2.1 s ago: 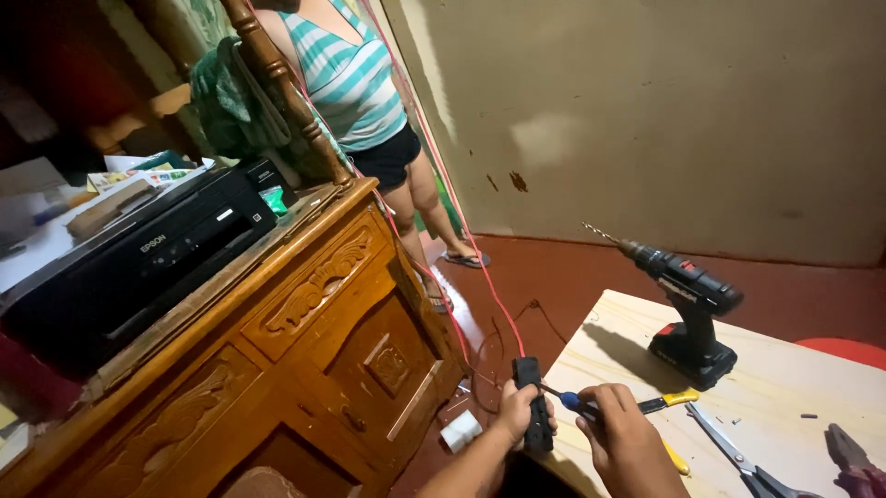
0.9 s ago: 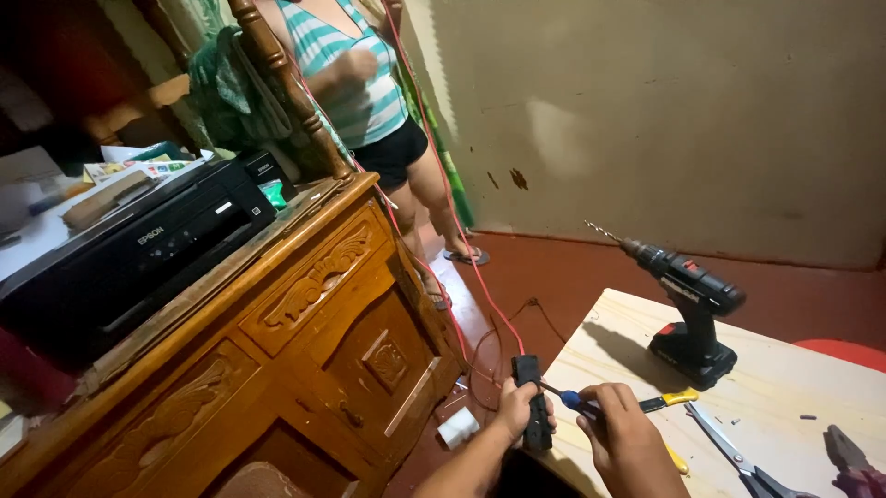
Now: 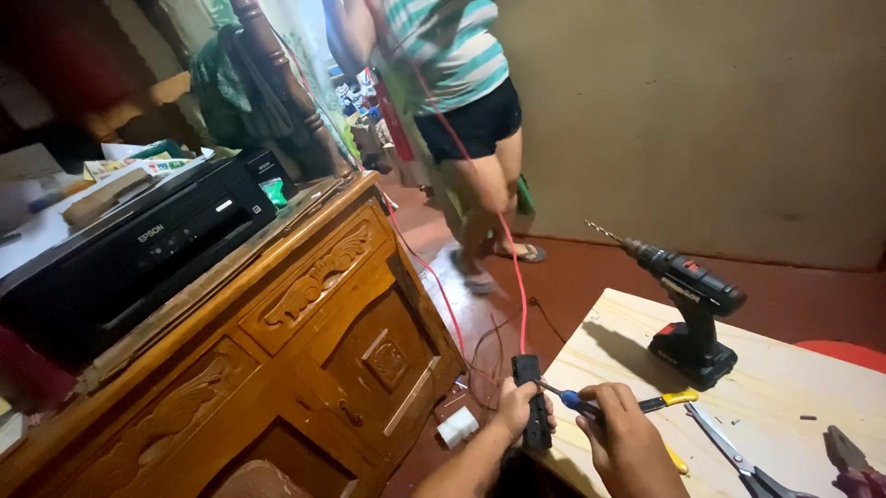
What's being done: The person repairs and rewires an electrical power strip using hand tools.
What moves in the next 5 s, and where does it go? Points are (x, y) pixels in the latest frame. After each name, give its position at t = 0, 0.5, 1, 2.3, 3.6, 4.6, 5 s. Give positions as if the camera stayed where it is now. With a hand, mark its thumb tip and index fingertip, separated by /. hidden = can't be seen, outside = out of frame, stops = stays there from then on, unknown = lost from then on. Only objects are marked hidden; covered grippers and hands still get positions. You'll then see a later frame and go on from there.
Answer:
black power strip base: (530, 403) (530, 391) (555, 388) (568, 371) (576, 367) (558, 365) (560, 370)
black power strip socket cover: (534, 401) (534, 388) (559, 385) (576, 369) (584, 364) (592, 355) (592, 355)
blue-handled screwdriver: (577, 403) (568, 384) (556, 343) (666, 359) (624, 344) (624, 344) (676, 366)
red electrical cord: (522, 290) (509, 296) (496, 301) (521, 305) (518, 303) (523, 300) (529, 304)
left hand: (538, 385)/(542, 383) (536, 375)/(538, 374) (566, 376)/(569, 380) (540, 339)/(585, 351) (544, 344)/(579, 341) (548, 344)/(568, 353) (572, 359)/(566, 349)
right hand: (575, 419)/(582, 396) (581, 408)/(587, 388) (601, 362)/(612, 340) (714, 384)/(723, 367) (603, 357)/(613, 336) (662, 394)/(681, 370) (754, 423)/(770, 408)

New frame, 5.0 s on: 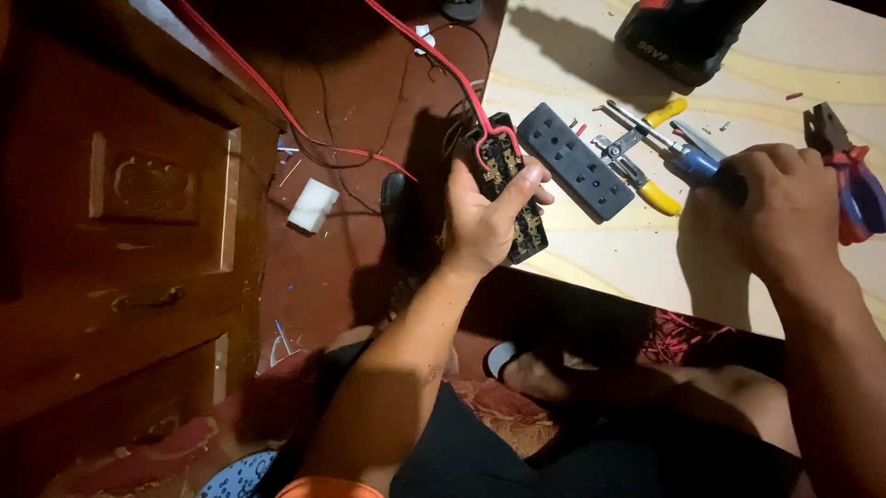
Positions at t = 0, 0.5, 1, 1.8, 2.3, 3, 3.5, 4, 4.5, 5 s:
black power strip base: (509, 190) (497, 183) stops
blue-handled screwdriver: (696, 162) (692, 181) (647, 202) (649, 197) (664, 191) (663, 174) stops
left hand: (533, 170)/(516, 148) (524, 163)/(501, 136) stops
right hand: (709, 196)/(736, 178) (718, 210)/(748, 182) (691, 233)/(717, 185) (713, 205)/(735, 175) (715, 201)/(746, 173) (746, 169)/(768, 140) (774, 160)/(777, 149) (777, 162)/(775, 152) (772, 161)/(766, 171) (785, 157)/(762, 159)

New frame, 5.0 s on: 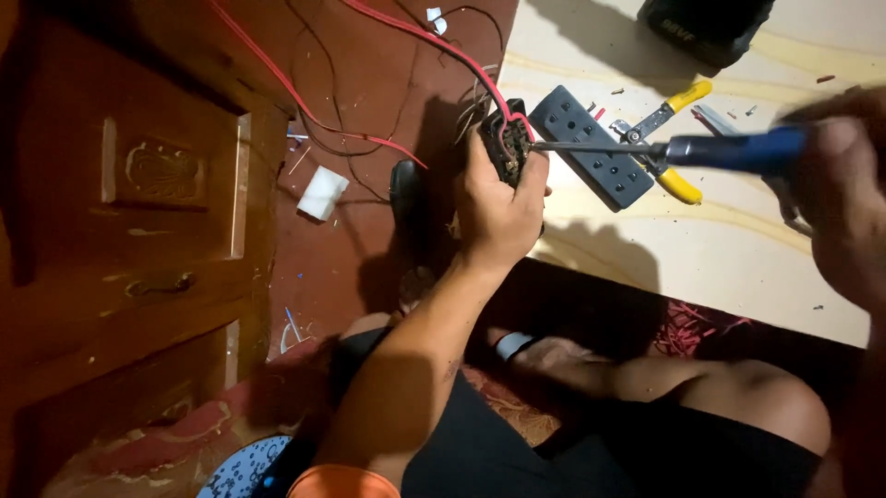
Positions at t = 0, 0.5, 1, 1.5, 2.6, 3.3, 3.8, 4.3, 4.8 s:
black power strip base: (511, 167) (511, 168) (516, 167) (521, 167) (517, 159) (512, 180) (523, 183) stops
blue-handled screwdriver: (695, 151) (697, 145) (703, 161) (691, 181) (685, 169) (674, 184) (694, 164) (681, 153) (710, 148)
red electrical cord: (455, 51) (453, 53) (463, 48) (465, 46) (464, 40) (445, 46) (444, 35) (444, 32) (432, 44)
left hand: (540, 151)/(521, 122) (539, 150)/(520, 125) (547, 152)/(526, 123) (561, 145)/(532, 127) (550, 133)/(526, 126) (528, 135)/(518, 136) (541, 139)/(531, 140) stops
right hand: (817, 138)/(790, 142) (791, 151)/(787, 133) (781, 189)/(797, 159) (755, 206)/(779, 159) (743, 195)/(782, 152) (686, 210)/(716, 187) (731, 178)/(774, 144) (717, 130)/(767, 109) (722, 159)/(753, 123)

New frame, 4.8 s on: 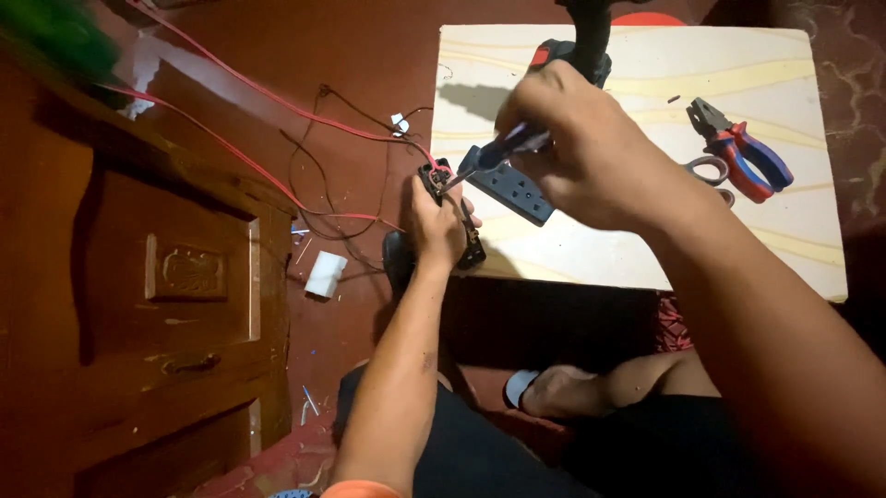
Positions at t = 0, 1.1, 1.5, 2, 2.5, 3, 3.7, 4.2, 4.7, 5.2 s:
black power strip base: (453, 214) (454, 211) (458, 211) (458, 213) (456, 213) (455, 212) (457, 213) (462, 216) (466, 217) (470, 220)
blue-handled screwdriver: (501, 148) (506, 139) (520, 156) (527, 149) (535, 156) (529, 156) (532, 147) (556, 157) (566, 157) (614, 144)
left hand: (455, 177)/(448, 182) (456, 175)/(452, 179) (461, 175)/(455, 177) (471, 182)/(455, 180) (471, 183)/(452, 179) (470, 183)/(453, 179) (472, 183)/(451, 176) (477, 188)/(453, 179) (480, 190)/(458, 182) (488, 199)/(469, 187)
right hand: (511, 152)/(517, 128) (518, 143)/(532, 98) (538, 142)/(561, 119) (556, 155)/(561, 121) (566, 157)/(578, 131) (560, 140)/(569, 118) (561, 142)/(578, 113) (593, 136)/(601, 130) (591, 138)/(602, 129) (650, 148)/(666, 141)

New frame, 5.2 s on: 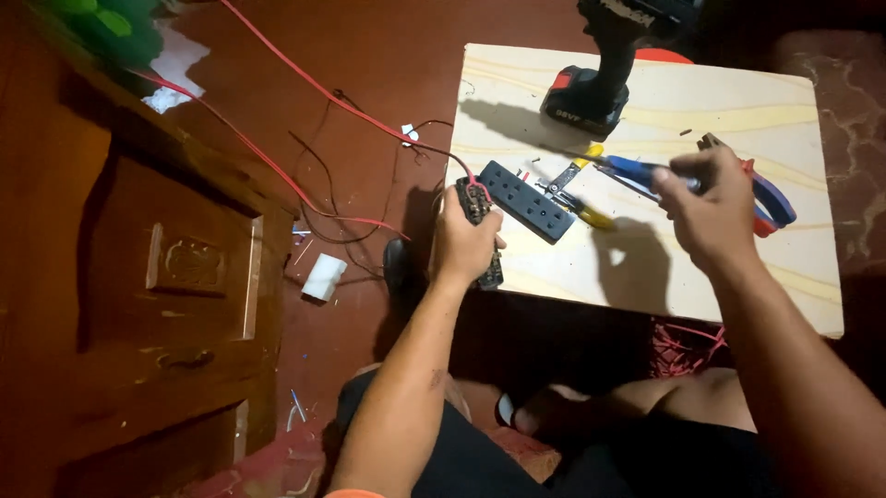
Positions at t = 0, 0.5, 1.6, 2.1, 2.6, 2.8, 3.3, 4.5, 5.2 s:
black power strip socket cover: (526, 202) (517, 196) (536, 181) stops
blue-handled screwdriver: (626, 169) (618, 185) (618, 185) (618, 185) (619, 184) (627, 174) (580, 220) (565, 191) (571, 182)
left hand: (498, 213)/(480, 200) (477, 199)/(477, 199) (467, 195)/(485, 174) (470, 198)/(488, 174) (502, 207)/(486, 172) (498, 209)/(481, 188) (482, 201)/(467, 191) (481, 208)/(469, 197) (481, 207)/(470, 200)
right hand: (657, 176)/(672, 170) (538, 233)/(549, 207) (525, 214)/(528, 198) (499, 216)/(503, 207) (632, 203)/(646, 185) (634, 198)/(654, 190) (609, 237)/(604, 206) (602, 171)/(613, 163) (589, 169)/(607, 150)

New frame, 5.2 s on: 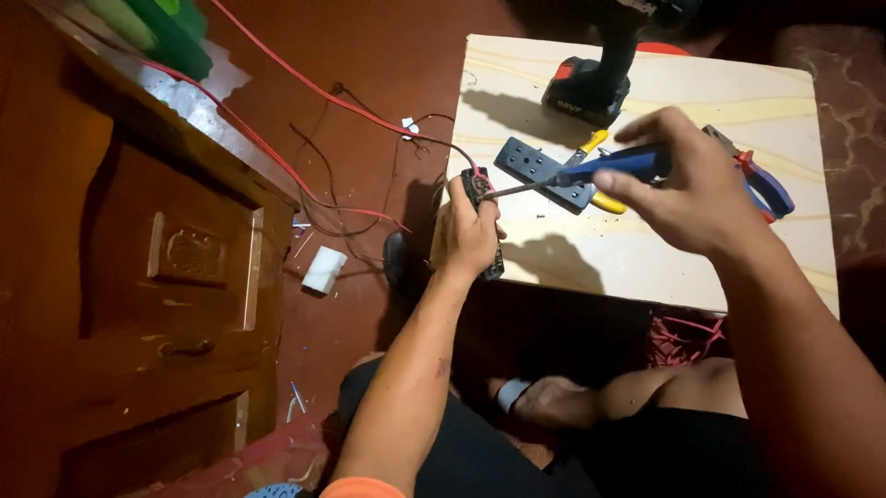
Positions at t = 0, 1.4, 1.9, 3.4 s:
black power strip base: (483, 224) (487, 222) (491, 227) (503, 221)
blue-handled screwdriver: (583, 172) (588, 170) (669, 187) (640, 207)
red electrical cord: (401, 131) (403, 126) (413, 134) (445, 100)
left hand: (489, 198)/(477, 191) (493, 198)/(481, 189) (503, 214)/(492, 181) (524, 214)/(512, 190)
right hand: (600, 159)/(618, 141) (620, 167)/(621, 152) (690, 198)/(696, 182) (511, 155)/(514, 164)

